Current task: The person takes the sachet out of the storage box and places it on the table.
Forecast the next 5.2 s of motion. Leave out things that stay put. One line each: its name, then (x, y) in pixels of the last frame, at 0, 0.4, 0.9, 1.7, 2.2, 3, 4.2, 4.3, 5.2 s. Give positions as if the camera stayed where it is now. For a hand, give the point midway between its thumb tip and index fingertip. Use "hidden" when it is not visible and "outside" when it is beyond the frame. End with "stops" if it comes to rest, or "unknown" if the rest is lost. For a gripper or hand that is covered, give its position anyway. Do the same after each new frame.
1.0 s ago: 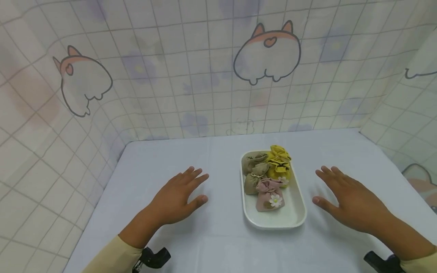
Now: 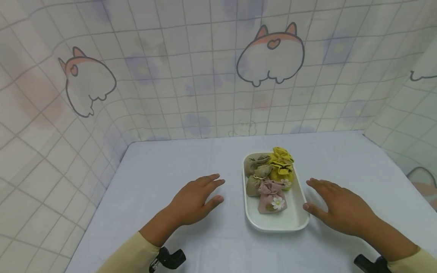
pink sachet with white flower: (272, 199) (272, 199) (272, 199) (272, 199) (272, 199) (272, 199) (270, 203) (268, 203) (262, 190)
left hand: (224, 187) (228, 188) (238, 191) (246, 192) (251, 190) (258, 189) (261, 188) (261, 187) (253, 174)
right hand: (300, 193) (300, 197) (299, 200) stops

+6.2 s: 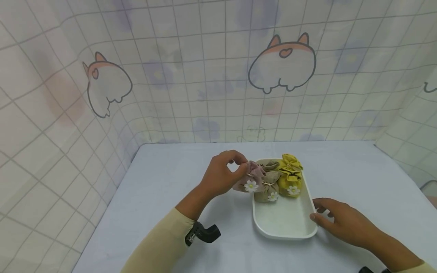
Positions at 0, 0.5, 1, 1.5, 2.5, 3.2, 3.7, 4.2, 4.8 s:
pink sachet with white flower: (251, 179) (234, 175) (216, 175) (206, 176) (193, 180) (187, 178) stops
left hand: (245, 164) (230, 160) (211, 160) (200, 161) (186, 165) (197, 166) (216, 169) (225, 171) (236, 173)

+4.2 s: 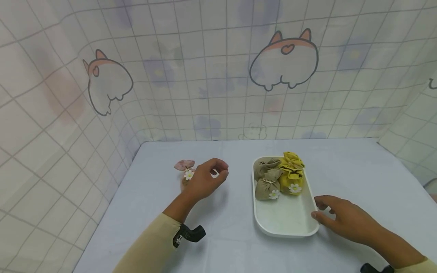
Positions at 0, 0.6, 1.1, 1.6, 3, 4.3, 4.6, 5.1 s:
left hand: (226, 169) (237, 171) (246, 173) (253, 175) (262, 174) (265, 176) (265, 175) (265, 170)

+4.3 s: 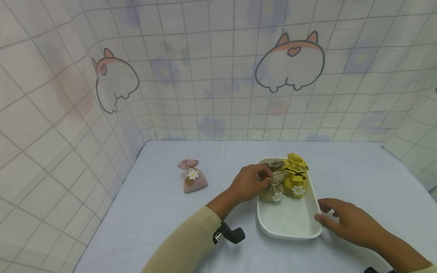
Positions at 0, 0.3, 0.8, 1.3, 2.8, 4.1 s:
beige sachet with white flower: (272, 190) (272, 189) (273, 186) (273, 180) (236, 172) (215, 177)
left hand: (269, 177) (269, 176) (269, 171) (269, 165) (234, 157) (211, 155)

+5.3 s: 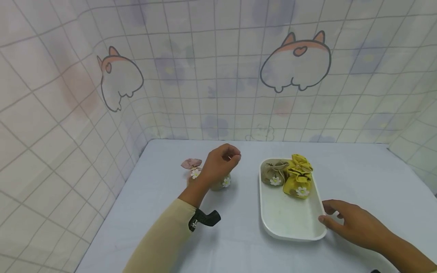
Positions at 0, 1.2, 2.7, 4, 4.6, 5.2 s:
beige sachet with white flower: (274, 174) (274, 174) (274, 176) (274, 173) (267, 167) (250, 169)
left hand: (238, 155) (258, 163) (265, 166) (268, 158) (262, 151) (247, 153)

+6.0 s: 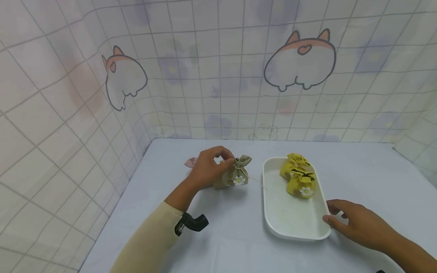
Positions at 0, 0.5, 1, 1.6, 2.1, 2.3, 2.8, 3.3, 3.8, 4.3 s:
beige sachet with white flower: (236, 174) (225, 176) (219, 180) (213, 183) (208, 192) stops
left hand: (232, 159) (221, 162) (214, 167) (206, 169) (201, 165) (206, 164) (221, 163) (235, 164) (251, 164) (262, 169)

